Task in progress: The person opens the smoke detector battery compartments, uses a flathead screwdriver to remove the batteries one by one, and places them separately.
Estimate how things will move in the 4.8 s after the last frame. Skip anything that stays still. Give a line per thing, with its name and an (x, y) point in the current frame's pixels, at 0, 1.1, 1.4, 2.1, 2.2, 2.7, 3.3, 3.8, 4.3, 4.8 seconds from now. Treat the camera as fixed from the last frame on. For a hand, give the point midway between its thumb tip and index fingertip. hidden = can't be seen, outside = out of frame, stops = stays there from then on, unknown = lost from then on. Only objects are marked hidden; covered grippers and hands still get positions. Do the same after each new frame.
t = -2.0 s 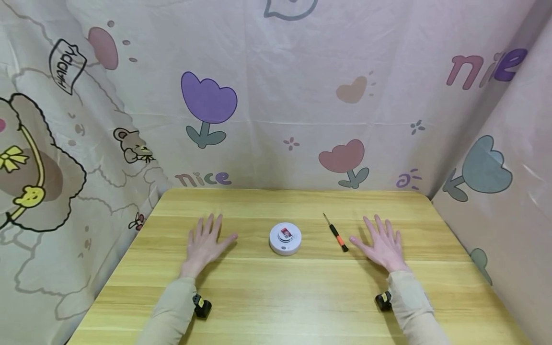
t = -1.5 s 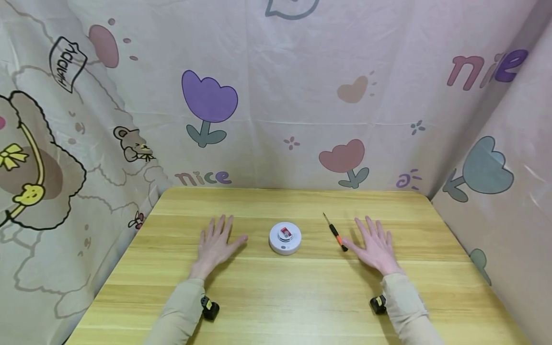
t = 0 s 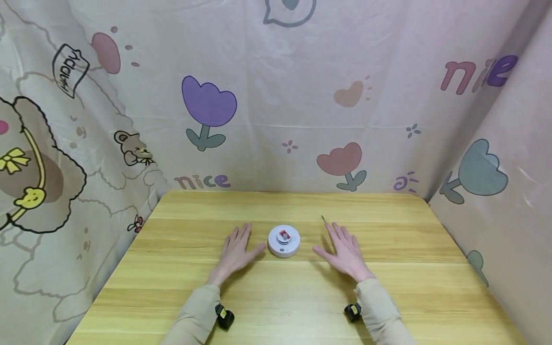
right hand: (316, 236) (297, 239) (293, 240) (290, 243) (289, 242) (288, 244) (287, 245) (286, 246) (288, 249) (290, 249)

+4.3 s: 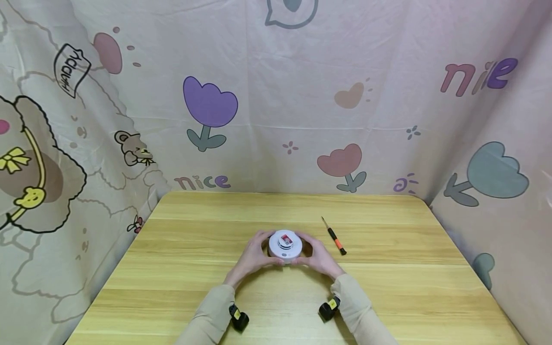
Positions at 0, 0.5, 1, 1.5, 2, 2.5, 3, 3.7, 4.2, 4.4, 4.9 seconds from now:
round white smoke detector: (285, 245) (288, 246) (290, 248) (291, 247) (291, 248) (292, 249) (292, 252) stops
right hand: (288, 250) (290, 250) (293, 252) (296, 251) (298, 251) (298, 252) (297, 258) (297, 254) stops

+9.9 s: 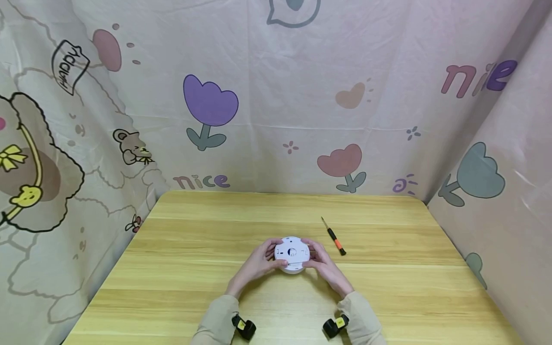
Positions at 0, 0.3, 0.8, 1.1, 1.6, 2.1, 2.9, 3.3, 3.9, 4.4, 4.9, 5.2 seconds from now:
white oblong mounting plate: (292, 252) (292, 252) (292, 252) (292, 252) (293, 253) (292, 253) (291, 253) (292, 253) (294, 251) (300, 248) (313, 244) (322, 241)
right hand: (297, 254) (296, 254) (295, 254) (294, 255) (294, 256) (294, 257) (293, 256) (293, 256) (295, 256) (301, 255) (315, 250) (324, 248)

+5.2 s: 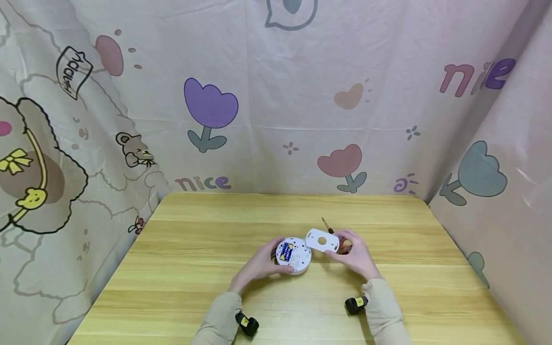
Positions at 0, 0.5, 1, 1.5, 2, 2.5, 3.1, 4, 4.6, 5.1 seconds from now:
white oblong mounting plate: (323, 241) (334, 233) (351, 233) (355, 237) stops
right hand: (325, 248) (338, 242) (353, 240) (357, 244) (358, 244) (360, 244) (362, 241) (350, 243) (335, 244) (331, 244)

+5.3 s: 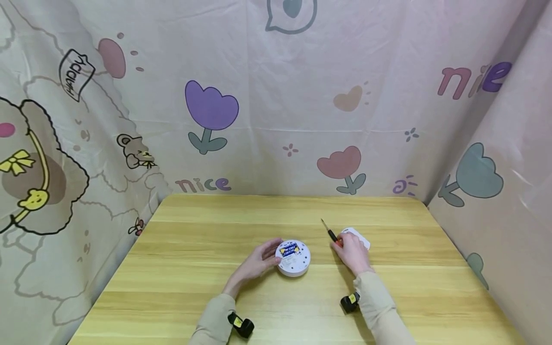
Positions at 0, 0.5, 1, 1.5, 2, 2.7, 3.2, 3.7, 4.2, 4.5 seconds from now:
black and orange screwdriver: (335, 239) (334, 239) (331, 238) (326, 237) stops
right hand: (330, 245) (329, 244) (326, 243) (322, 244) (319, 239) (319, 243) stops

